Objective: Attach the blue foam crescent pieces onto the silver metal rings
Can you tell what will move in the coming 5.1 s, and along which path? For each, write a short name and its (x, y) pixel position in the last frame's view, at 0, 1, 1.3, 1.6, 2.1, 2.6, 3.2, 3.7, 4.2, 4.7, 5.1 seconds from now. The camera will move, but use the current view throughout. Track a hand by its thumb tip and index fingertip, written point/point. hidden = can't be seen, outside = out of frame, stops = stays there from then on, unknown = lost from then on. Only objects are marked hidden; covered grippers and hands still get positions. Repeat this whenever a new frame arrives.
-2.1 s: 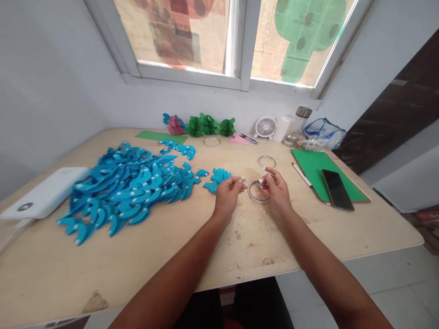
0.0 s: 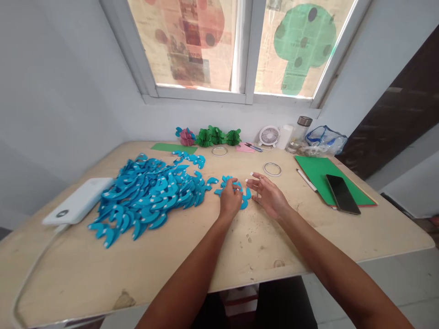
left hand: (237, 193)/(237, 180) (237, 190)/(234, 179) (235, 184)/(233, 177) (233, 176)/(239, 179) (246, 179)/(249, 184) (244, 181)/(247, 182) (247, 180)/(248, 181) (247, 181)/(247, 180) (246, 180)/(246, 182) stops

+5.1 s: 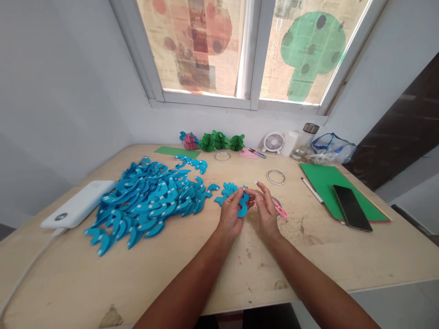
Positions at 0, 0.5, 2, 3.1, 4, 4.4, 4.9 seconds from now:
left hand: (244, 190)/(245, 191) (244, 190)/(245, 191) (250, 192)/(253, 195) (256, 194)/(259, 198) (249, 190)/(253, 191) (254, 192)/(258, 195) (251, 192)/(256, 196)
right hand: (258, 196)/(256, 184) (256, 197)/(255, 184) (261, 195)/(266, 181) (263, 192)/(263, 182) (263, 194)/(263, 181) (271, 188)/(269, 180) (261, 193)/(264, 181)

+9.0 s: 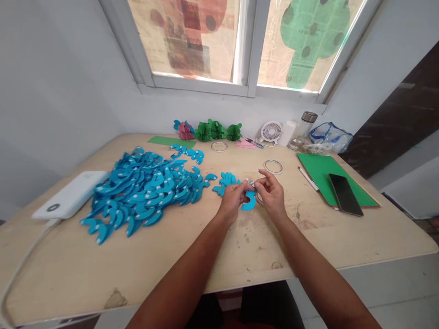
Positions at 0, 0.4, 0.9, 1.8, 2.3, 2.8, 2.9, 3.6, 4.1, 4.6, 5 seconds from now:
blue foam crescent pieces: (250, 200) (248, 198) (252, 191) (249, 190) (246, 191) (245, 192) (244, 192) (244, 189) (244, 184) (245, 180) (247, 179)
left hand: (250, 181)/(253, 191) (249, 181)/(253, 189) (251, 181)/(254, 187) (247, 178)/(252, 186) (245, 177)/(250, 186) (246, 177)/(249, 185) (245, 178)/(249, 184) (242, 175)/(246, 181) (239, 175)/(244, 178) stops
right hand: (256, 184)/(259, 171) (257, 183)/(260, 171) (263, 179)/(267, 169) (258, 184)/(262, 170) (256, 186)/(259, 171) (253, 187)/(253, 174) (252, 189)/(251, 175) (251, 189)/(254, 171) (251, 187)/(256, 172) (255, 184)/(255, 182) (253, 185)/(253, 182)

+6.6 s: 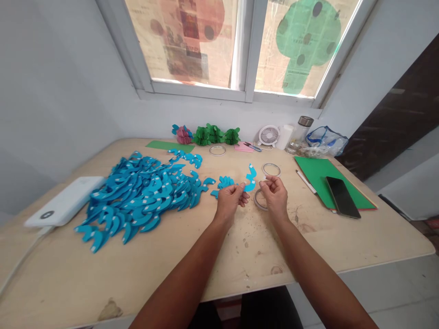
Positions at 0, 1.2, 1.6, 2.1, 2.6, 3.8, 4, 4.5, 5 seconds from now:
blue foam crescent pieces: (251, 180) (252, 187) (251, 187) (250, 188) (248, 191) (247, 193) stops
right hand: (261, 183)/(264, 178) (252, 190)/(252, 193) (250, 191)/(251, 195) (249, 192)/(249, 196) (249, 193)/(249, 196) (250, 192)/(250, 195) (252, 191)/(252, 194) (251, 191)/(251, 195) (249, 193)/(248, 197)

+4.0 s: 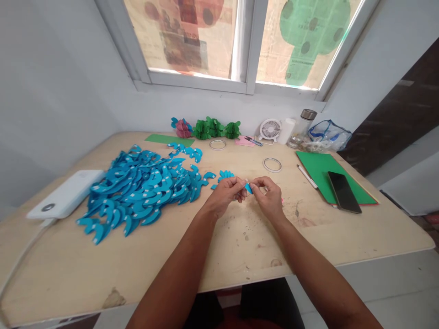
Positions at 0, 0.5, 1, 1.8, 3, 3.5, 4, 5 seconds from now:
blue foam crescent pieces: (248, 187) (249, 189) (247, 190) (245, 192) (249, 181) (258, 180) stops
left hand: (248, 181)/(244, 192) (249, 182)/(245, 192) (247, 183)/(245, 191) (247, 186)/(243, 191) (244, 179)/(242, 186) (250, 183)/(248, 191) (254, 184)/(250, 191) (260, 193)/(255, 173)
right hand: (253, 185)/(252, 188) (252, 186)/(252, 190) (250, 187)/(249, 191) (248, 189)/(247, 192) (261, 180)/(259, 176) (265, 177)/(272, 166) (262, 178)/(271, 167) (259, 179)/(268, 168)

